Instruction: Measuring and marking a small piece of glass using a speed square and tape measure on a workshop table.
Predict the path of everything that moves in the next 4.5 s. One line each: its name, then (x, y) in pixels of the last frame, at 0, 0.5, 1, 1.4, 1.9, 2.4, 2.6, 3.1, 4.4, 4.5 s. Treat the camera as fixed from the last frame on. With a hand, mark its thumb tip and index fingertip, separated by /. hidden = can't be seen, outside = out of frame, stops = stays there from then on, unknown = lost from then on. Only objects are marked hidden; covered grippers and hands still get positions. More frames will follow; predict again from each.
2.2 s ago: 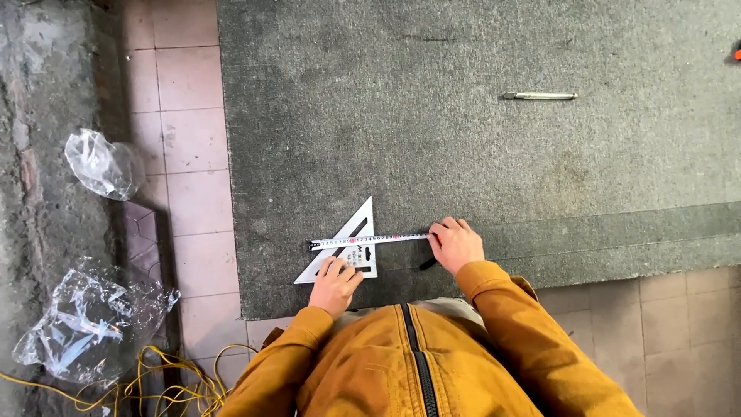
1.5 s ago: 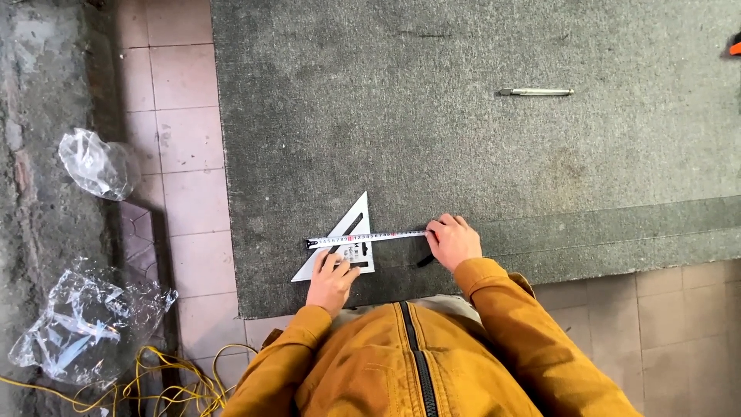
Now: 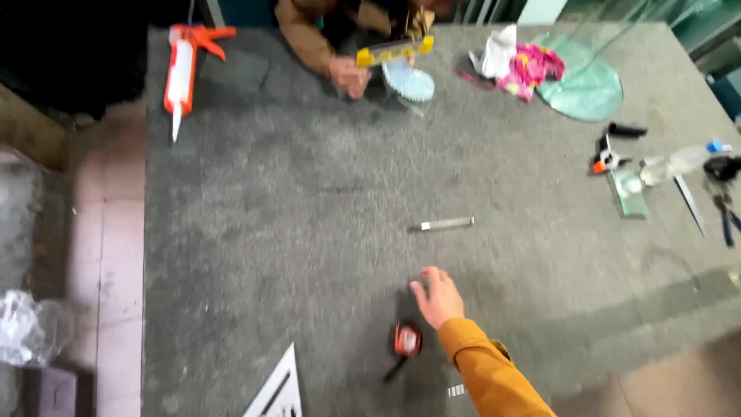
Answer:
silver triangular speed square: hidden hidden (278, 398) outside outside (260, 415) (261, 415) (258, 383) (233, 350) (233, 350)
metal pen-style glass cutter: (442, 224) (436, 236) (463, 291) (388, 380) outside outside outside outside outside outside
long clear glass strip: (544, 353) (544, 353) (544, 353) (544, 353) (544, 353) (544, 353) (544, 353) (544, 353) (399, 401) (399, 403)
right hand: (414, 284)/(422, 274) (456, 245)/(457, 242) (454, 289)/(457, 293) (379, 368)/(364, 365) (310, 409)/(311, 416) outside outside outside outside outside

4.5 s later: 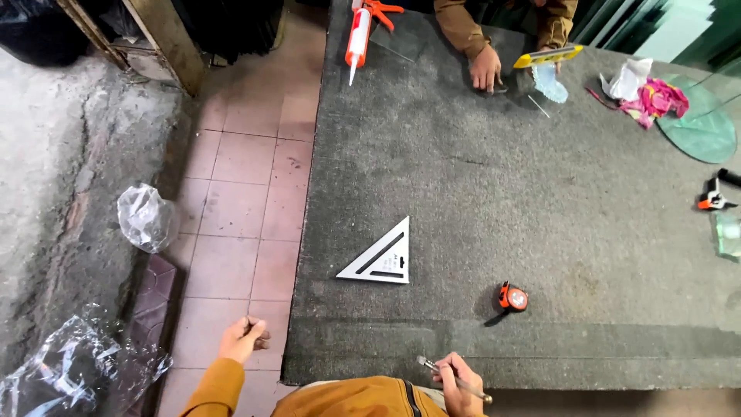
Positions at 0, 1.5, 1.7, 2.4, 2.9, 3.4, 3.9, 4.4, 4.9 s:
silver triangular speed square: (384, 258) (349, 325) (344, 336) (342, 324) (342, 323) stops
orange and black tape measure: (513, 299) (513, 299) (513, 299) (515, 290) (390, 350) (415, 339) (425, 325) stops
metal pen-style glass cutter: (455, 379) (448, 279) (443, 268) stops
left hand: (261, 323)/(262, 329) (313, 349)/(324, 352) (309, 360)/(319, 361) (319, 356)/(328, 316) (374, 345)/(375, 346) (307, 329)/(309, 335) (336, 355)/(334, 340) (342, 352)/(342, 347) (339, 350)/(341, 346)
right hand: (447, 364)/(439, 374) (442, 296)/(447, 288) (448, 279)/(457, 261) (502, 293)/(519, 278) (389, 359)/(378, 320) (408, 342)/(403, 341) (413, 325)/(417, 326) stops

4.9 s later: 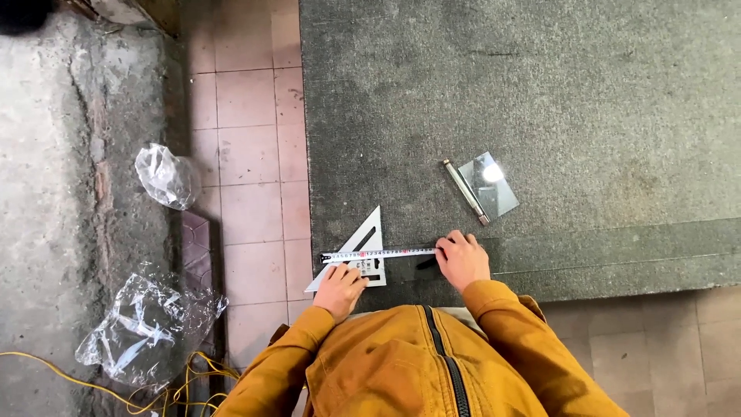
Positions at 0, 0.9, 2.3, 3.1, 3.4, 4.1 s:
orange and black tape measure: (448, 251) (442, 245) (442, 229) stops
metal pen-style glass cutter: (465, 191) (465, 191) (465, 227) (399, 274) (400, 279) (405, 315)
left hand: (363, 286)/(365, 282) (364, 284)/(364, 280) (363, 288)/(372, 265) stops
right hand: (438, 251)/(442, 250) (432, 248)/(438, 241) (448, 218)/(440, 223) (388, 260)/(393, 264) (389, 265)/(394, 269) (395, 305)/(402, 307)

